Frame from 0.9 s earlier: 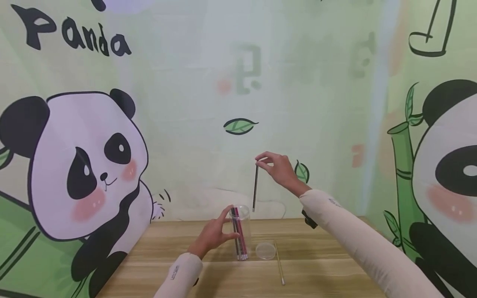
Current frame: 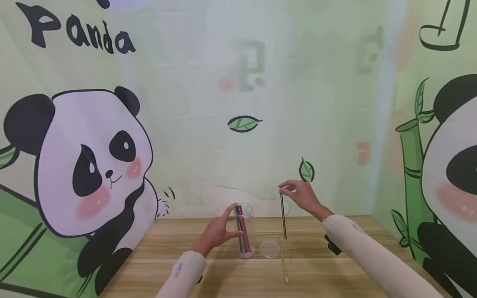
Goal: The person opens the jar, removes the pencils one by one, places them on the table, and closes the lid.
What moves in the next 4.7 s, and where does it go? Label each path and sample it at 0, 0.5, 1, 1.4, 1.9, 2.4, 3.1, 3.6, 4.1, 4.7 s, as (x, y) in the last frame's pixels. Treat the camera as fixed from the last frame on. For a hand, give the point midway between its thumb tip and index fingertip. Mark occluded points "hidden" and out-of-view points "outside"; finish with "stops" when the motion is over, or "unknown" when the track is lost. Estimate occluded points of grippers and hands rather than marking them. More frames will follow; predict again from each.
black pencil: (283, 215) (288, 237) (288, 247) (288, 251) (287, 257) stops
right hand: (274, 186) (277, 203) (278, 213) (277, 219) (275, 225) (274, 229) (274, 229) (275, 226) (274, 211) (271, 198)

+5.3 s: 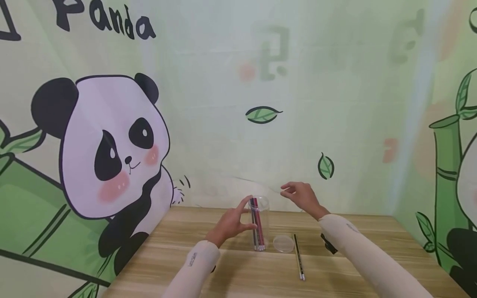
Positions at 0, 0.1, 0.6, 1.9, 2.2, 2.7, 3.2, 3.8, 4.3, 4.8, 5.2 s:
red pencil: (260, 224) (260, 224) (260, 224) (260, 224) (261, 224) (261, 224) (263, 217) (267, 203) (268, 197) (267, 193) (268, 188)
right hand: (276, 188) (273, 187) (263, 188) (253, 196) (254, 197) (254, 197) (256, 190) (262, 178) (265, 172) (263, 168) (265, 164)

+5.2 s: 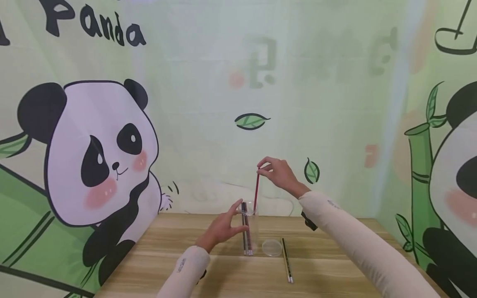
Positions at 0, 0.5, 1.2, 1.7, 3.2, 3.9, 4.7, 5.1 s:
red pencil: (256, 192) (259, 187) (263, 181) (275, 185) (295, 241) (293, 254) (292, 259) (291, 260)
right hand: (254, 168) (257, 164) (263, 159) (270, 159) (284, 208) (282, 221) (278, 230) (278, 230)

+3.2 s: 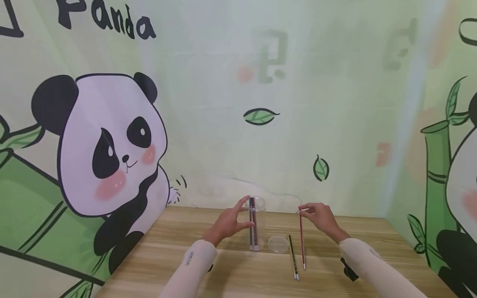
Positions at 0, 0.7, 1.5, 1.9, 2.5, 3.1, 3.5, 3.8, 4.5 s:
red pencil: (303, 240) (299, 253) (298, 258) stops
right hand: (292, 206) (289, 219) (285, 228) (285, 228) (286, 219) (279, 201) (273, 194) (267, 190) (256, 190)

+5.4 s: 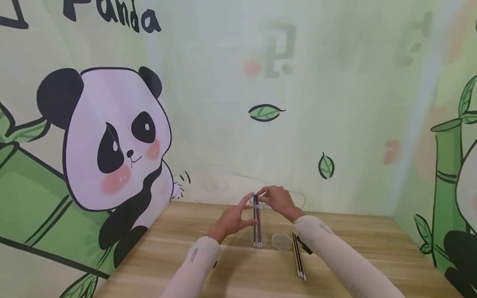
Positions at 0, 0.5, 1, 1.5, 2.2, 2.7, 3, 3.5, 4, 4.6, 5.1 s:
red pencil: (259, 221) (260, 222) (260, 222) (261, 222) (263, 208) (269, 197) (271, 190) (274, 182) (280, 175) (295, 187) (306, 202)
right hand: (254, 193) (255, 194) (255, 194) (256, 193) (261, 180) (269, 172) (272, 167) (276, 159) (282, 152) (291, 161) (297, 175)

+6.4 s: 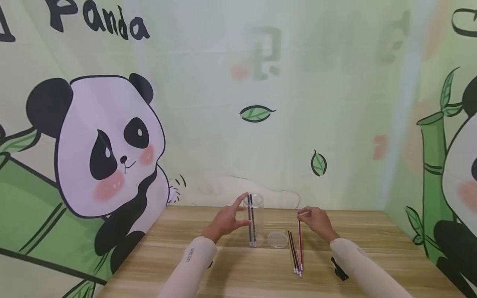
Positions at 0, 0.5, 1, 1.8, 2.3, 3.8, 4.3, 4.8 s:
red pencil: (300, 243) (299, 249) stops
right hand: (291, 210) (288, 220) (288, 224) (285, 212) (278, 194) (250, 189) stops

